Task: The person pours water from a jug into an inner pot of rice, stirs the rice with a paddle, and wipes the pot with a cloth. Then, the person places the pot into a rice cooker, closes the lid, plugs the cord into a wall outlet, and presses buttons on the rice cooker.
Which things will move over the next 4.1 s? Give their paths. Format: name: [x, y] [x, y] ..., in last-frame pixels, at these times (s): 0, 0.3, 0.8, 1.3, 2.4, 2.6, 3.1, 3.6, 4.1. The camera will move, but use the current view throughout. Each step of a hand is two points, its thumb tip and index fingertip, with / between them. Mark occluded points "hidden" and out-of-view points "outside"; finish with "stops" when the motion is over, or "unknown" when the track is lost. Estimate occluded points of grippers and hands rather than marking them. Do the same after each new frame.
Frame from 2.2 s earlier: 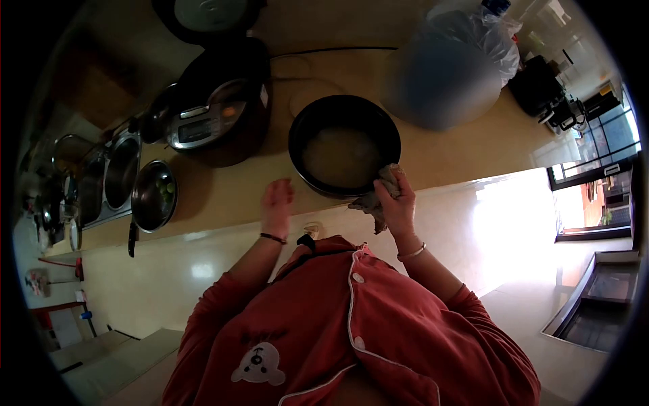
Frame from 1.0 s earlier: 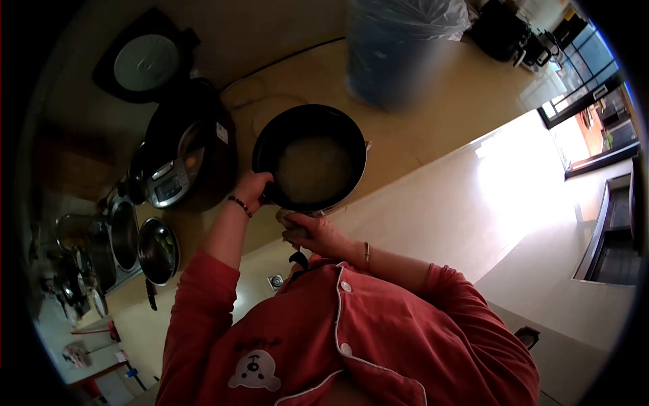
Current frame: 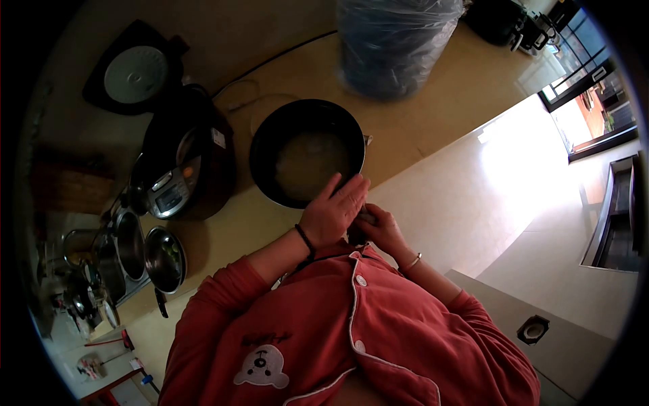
black inner pot of rice: [307, 153] [307, 153] [307, 153] [307, 153] [311, 165] [305, 169] [289, 175] [289, 170] [284, 208]
brown-grey cloth: [359, 226] [357, 220] [349, 221] [354, 220] [371, 169] [357, 109] [330, 238] [351, 207] [313, 113]
left hand: [353, 212]/[363, 191] [324, 223]/[327, 217] [247, 189]/[269, 198] [263, 180]/[287, 194] [282, 217]/[303, 209] [267, 227]/[290, 216] [262, 230]/[277, 216] [259, 233]/[274, 216] [251, 273]/[255, 247]
right hand: [357, 222]/[359, 210] [357, 222]/[359, 211] [352, 221]/[353, 209] [357, 218]/[357, 208] [349, 201]/[352, 190] [364, 141]/[354, 129] [343, 182]/[320, 185] [349, 241]/[346, 233] [320, 128]/[306, 134]

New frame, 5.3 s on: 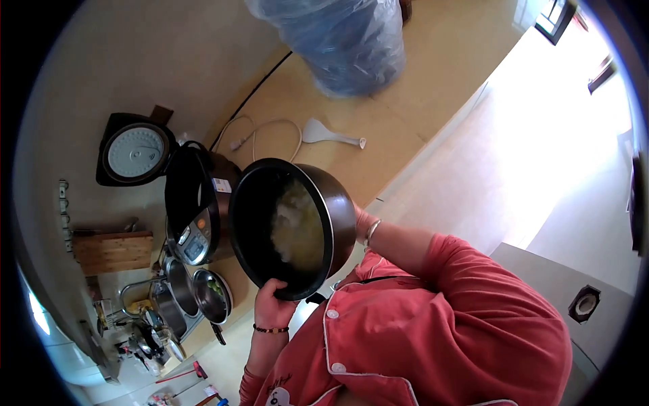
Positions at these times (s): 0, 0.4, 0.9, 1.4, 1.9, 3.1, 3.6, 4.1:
black inner pot of rice: [291, 228] [296, 222] [299, 204] [301, 201] [303, 198] [306, 205] [309, 208] [312, 212]
brown-grey cloth: hidden [361, 251] [368, 228] [374, 189] [361, 167] [364, 211] [357, 233] [352, 241]
left hand: [283, 284]/[286, 263] [294, 269]/[304, 253] [312, 243]/[324, 237] [241, 220]/[254, 218] [265, 222]/[282, 219] [260, 224]/[283, 217] [275, 233]/[291, 226] [296, 258]/[310, 242]
right hand: [335, 186]/[316, 198] [360, 214]/[338, 235] [369, 193]/[351, 212] [376, 158]/[361, 180] [351, 193]/[349, 180] [359, 243]/[354, 226] [360, 265]/[358, 257] [363, 276]/[350, 269]

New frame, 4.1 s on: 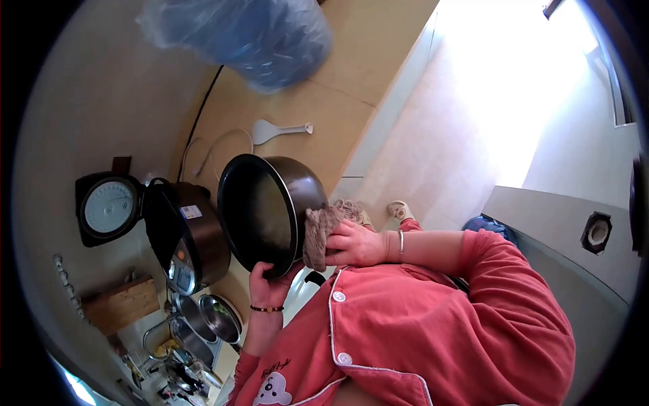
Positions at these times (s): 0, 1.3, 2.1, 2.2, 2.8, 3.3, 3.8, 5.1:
black inner pot of rice: [270, 214] [258, 266] [116, 276] [114, 267] [143, 242] [158, 235] [156, 239] hidden
brown-grey cloth: [327, 229] [328, 189] [301, 190] stops
hinged rice cooker lid: [110, 207] [110, 207] [110, 207] [110, 207] [110, 207] [110, 207] [110, 200] [169, 231]
white power cord: [214, 145] [214, 145] [214, 145] [214, 145] [214, 145] [214, 145] [214, 145] [223, 160]
left hand: [269, 264]/[281, 243] [281, 322]/[276, 308] [132, 301]/[133, 286] [129, 289]/[128, 276] [145, 262]/[145, 255] [160, 257]/[160, 260] [76, 235]/[75, 235] [172, 285]/[163, 275]
right hand: [340, 264]/[323, 261] [288, 187]/[290, 203] [106, 235]/[106, 225] [108, 234]/[107, 224] [147, 214]/[150, 207] [163, 209]/[169, 197] [165, 218]/[173, 210] [193, 165]/[195, 161]

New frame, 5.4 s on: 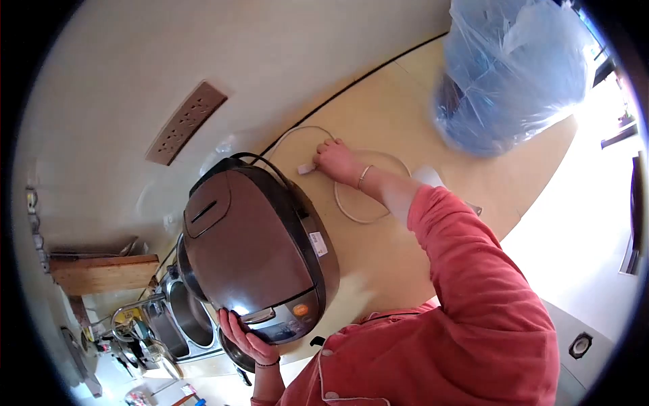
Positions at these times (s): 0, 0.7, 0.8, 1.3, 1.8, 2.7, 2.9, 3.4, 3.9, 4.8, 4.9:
white power cord: [339, 180] [340, 178] [340, 180] [339, 179] [335, 176] [345, 174] [330, 178] [304, 185] [274, 178] [310, 195] [310, 195]
left hand: [249, 336]/[229, 314] [201, 293]/[198, 283] stops
right hand: [321, 166]/[323, 163] [328, 185]/[329, 185] [327, 186]/[328, 186] [322, 189]/[322, 186] [318, 191]/[319, 188] [288, 129]/[286, 122] [266, 138]/[265, 129] [210, 130]/[220, 133] [201, 125]/[203, 138] [220, 157]/[240, 147] [219, 156]/[234, 150]

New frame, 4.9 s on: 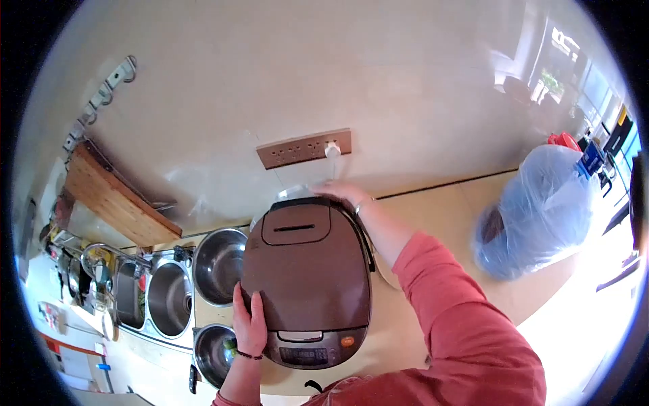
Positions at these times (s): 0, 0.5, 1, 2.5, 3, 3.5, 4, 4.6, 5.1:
brown-grey cloth: [428, 360] [428, 360] [428, 360] [428, 360] [428, 360] [428, 360] [428, 360] [428, 360] [444, 342]
clear plastic bag: [296, 192] [322, 190] [411, 188] [431, 227] stops
left hand: [257, 295]/[241, 283] [257, 293]/[239, 281] [258, 292]/[240, 281] [256, 325]/[273, 312] [258, 324]/[273, 311] [258, 324]/[274, 311] [259, 325]/[272, 311] [258, 324]/[273, 313] [256, 324]/[268, 311]
right hand: [312, 190]/[319, 193] [350, 176]/[354, 182] [493, 168]/[484, 171] [387, 351]/[374, 338] [382, 355]/[370, 338] [381, 360]/[366, 344] [376, 361]/[359, 347] [384, 345]/[375, 326] [436, 350]/[442, 336]

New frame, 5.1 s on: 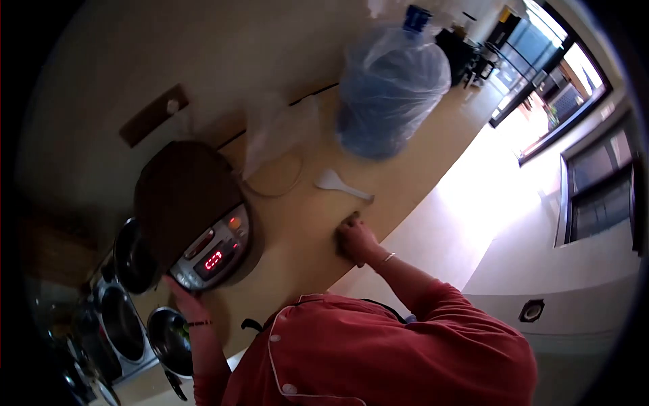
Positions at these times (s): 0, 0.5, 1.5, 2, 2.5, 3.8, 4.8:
brown-grey cloth: [348, 233] [325, 220] stops
steel bowl with green vegetables: [172, 341] [172, 341] [174, 344] [175, 328] [172, 319] [172, 319] hidden
left hand: [162, 276]/[175, 267] [208, 300]/[199, 293] [262, 399]/[261, 396] outside [289, 399]/[288, 394] [282, 367]/[276, 361] [385, 283]/[375, 280]
right hand: [342, 243]/[342, 227] [332, 200]/[332, 197] [201, 344]/[205, 346] [201, 333]/[201, 330] [206, 356]/[214, 359] [314, 344]/[321, 347] [430, 289]/[427, 291]

